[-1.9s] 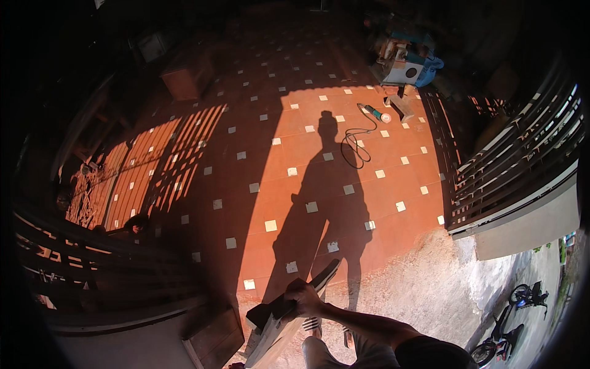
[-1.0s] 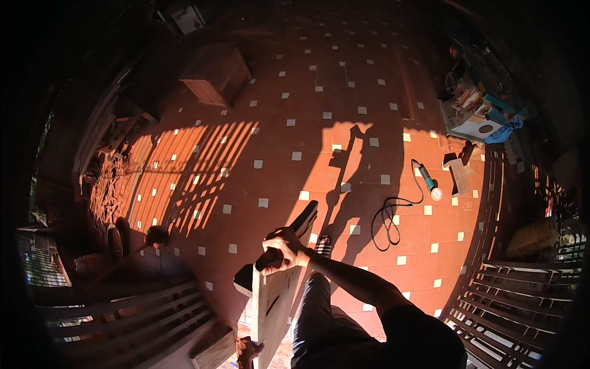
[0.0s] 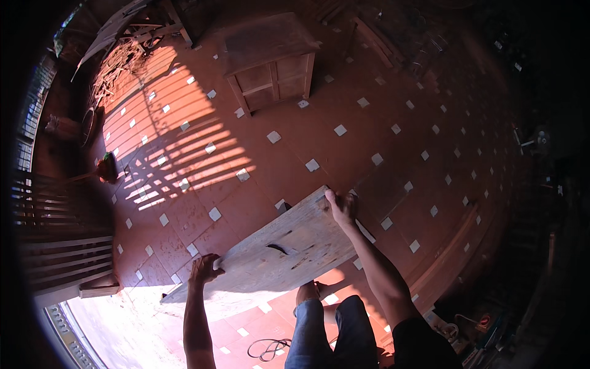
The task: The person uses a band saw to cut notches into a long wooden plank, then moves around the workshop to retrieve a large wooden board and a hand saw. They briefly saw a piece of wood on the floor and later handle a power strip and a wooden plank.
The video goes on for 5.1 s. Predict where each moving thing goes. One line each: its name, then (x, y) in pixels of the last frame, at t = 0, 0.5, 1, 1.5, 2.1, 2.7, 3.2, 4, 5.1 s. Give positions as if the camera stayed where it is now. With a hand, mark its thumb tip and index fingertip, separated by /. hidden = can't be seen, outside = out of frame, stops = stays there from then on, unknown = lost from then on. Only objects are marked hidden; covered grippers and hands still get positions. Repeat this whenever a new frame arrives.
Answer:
wide weathered wooden board: (272, 260) (265, 242) (238, 229) stops
left hand: (223, 271)/(218, 255) (284, 356)/(271, 353) (313, 268)/(300, 260) (430, 186)/(415, 191) (450, 125)/(440, 122) (497, 165)/(491, 162) (501, 224)/(496, 217) (501, 305)/(504, 302) (503, 297)/(505, 297)
right hand: (324, 190)/(331, 196) (311, 153)/(319, 155) (374, 202)/(378, 206) (441, 227)/(425, 235) (479, 217)/(472, 224) (483, 248)/(476, 251) (490, 279)/(483, 279) (496, 314)/(494, 316) (495, 318)/(492, 319)

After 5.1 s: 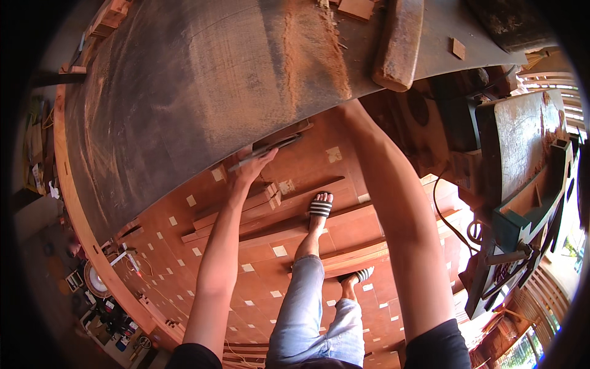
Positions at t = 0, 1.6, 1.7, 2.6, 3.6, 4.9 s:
wooden frame saw: hidden (413, 299) (419, 308) (489, 316) (533, 269) (495, 327)
left hand: (274, 148)/(258, 138) (300, 268)/(289, 255) (312, 285)/(303, 270) (488, 273)/(469, 272) (536, 187)/(530, 184) (538, 285)/(537, 282)
right hand: (316, 91)/(322, 87) (400, 324)/(401, 323) (401, 333)/(402, 331) (487, 314)/(484, 317) (529, 279)/(523, 282) (499, 327)/(495, 327)

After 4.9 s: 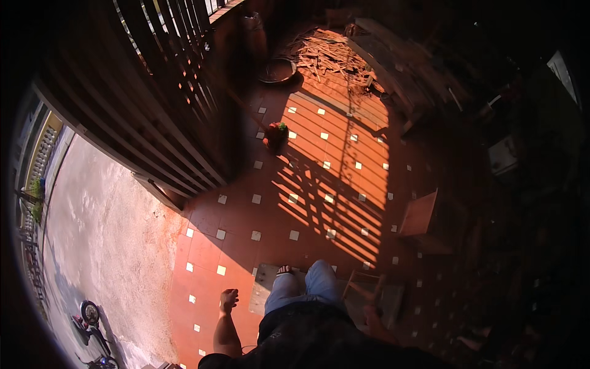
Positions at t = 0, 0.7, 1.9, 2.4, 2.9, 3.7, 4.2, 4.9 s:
wooden frame saw: (363, 291) (359, 153) (316, 73) (315, 78) (315, 72) (307, 102) (279, 143) (291, 261)
short wooden strip: hidden hidden (303, 58) (305, 70) (309, 55) (312, 70) (341, 114) (349, 191)
left hand: (236, 291)/(237, 292) (261, 185)/(260, 191) (299, 61)/(297, 62) (300, 73)/(297, 73) (301, 54)/(299, 57) (307, 66)/(302, 65) (339, 109)/(339, 109) (347, 184)/(346, 182)
right hand: (363, 306)/(367, 308) (364, 162)/(368, 166) (314, 71)/(317, 72) (310, 66)/(312, 69) (305, 66)/(308, 68) (300, 94)/(293, 98) (273, 125)/(272, 120) (276, 230)/(269, 223)

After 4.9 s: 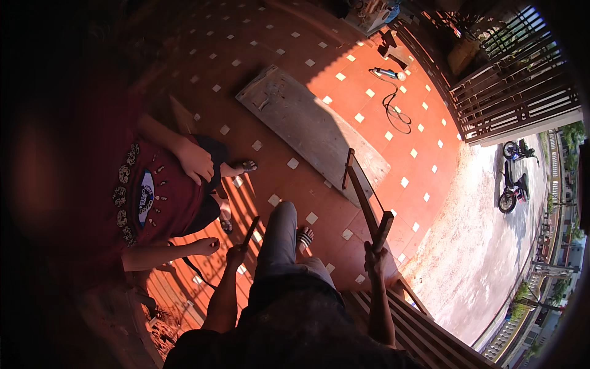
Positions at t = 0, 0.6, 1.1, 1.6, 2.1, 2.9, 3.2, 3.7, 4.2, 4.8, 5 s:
wooden frame saw: (366, 203) (340, 56) (303, 29) (287, 30) (285, 38) (299, 52) (297, 53) (293, 56) stops
short wooden strip: (248, 236) (280, 151) (263, 102) (265, 85) (270, 77) (270, 77) (276, 72) stops
left hand: (247, 246)/(245, 246) (282, 157)/(281, 160) (267, 99)/(264, 99) (271, 85)/(268, 80) (262, 71)/(258, 66) (275, 70)/(272, 67) (278, 74)/(276, 71) stops
right hand: (366, 242)/(369, 253) (361, 78)/(368, 81) (322, 39)/(326, 40) (297, 37)/(302, 39) (296, 45)/(301, 47) (310, 65)/(313, 68) (311, 68)/(313, 70) (308, 71)/(311, 72) (306, 69)/(308, 71) (301, 66)/(303, 69) (305, 69)/(307, 71)

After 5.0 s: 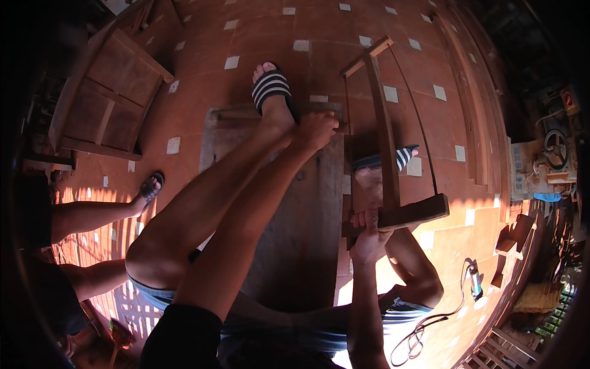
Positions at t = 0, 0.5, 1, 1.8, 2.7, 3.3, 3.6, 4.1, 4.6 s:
wooden frame saw: (384, 134) (383, 141) (384, 140) (387, 129) (367, 80) (309, 92) (308, 92) (311, 83) (311, 83)
short wooden strip: (330, 127) (330, 126) (331, 128) hidden hidden (292, 120) (292, 120) (292, 120) hidden
left hand: (334, 132)/(335, 127) (333, 130)/(333, 128) (334, 132)/(333, 129) (335, 130)/(334, 128) (280, 141)/(282, 124) (258, 143)/(263, 127) (314, 118)/(316, 106) (392, 124)/(372, 126) (519, 93)/(490, 171)
right hand: (374, 198)/(372, 208) (371, 215)/(369, 224) (373, 209)/(370, 216) (374, 201)/(374, 213) (369, 146)/(372, 140) (313, 147)/(315, 141) (309, 156)/(314, 149) (444, 135)/(451, 147) (516, 233)/(501, 260)

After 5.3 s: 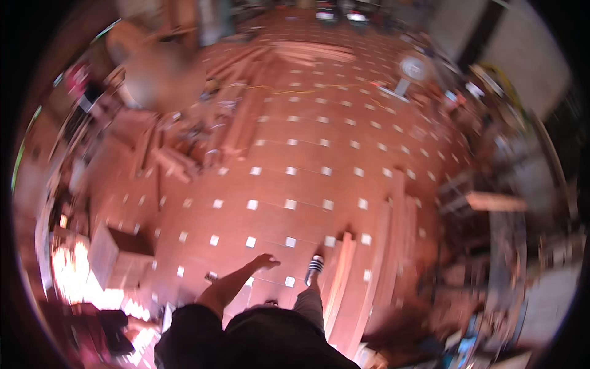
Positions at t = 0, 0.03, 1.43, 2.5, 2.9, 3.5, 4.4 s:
left hand: (277, 270)/(272, 268) (281, 262)/(275, 260) (294, 89)/(291, 94) (358, 44)/(356, 46) (378, 45)/(376, 47) (413, 64)/(410, 67) (414, 71)/(407, 70)
right hand: (311, 343)/(309, 348) (316, 338)/(315, 343) (364, 124)/(365, 125) (382, 65)/(379, 65) (397, 54)/(395, 55) (412, 58)/(410, 60) (414, 63)/(414, 61)

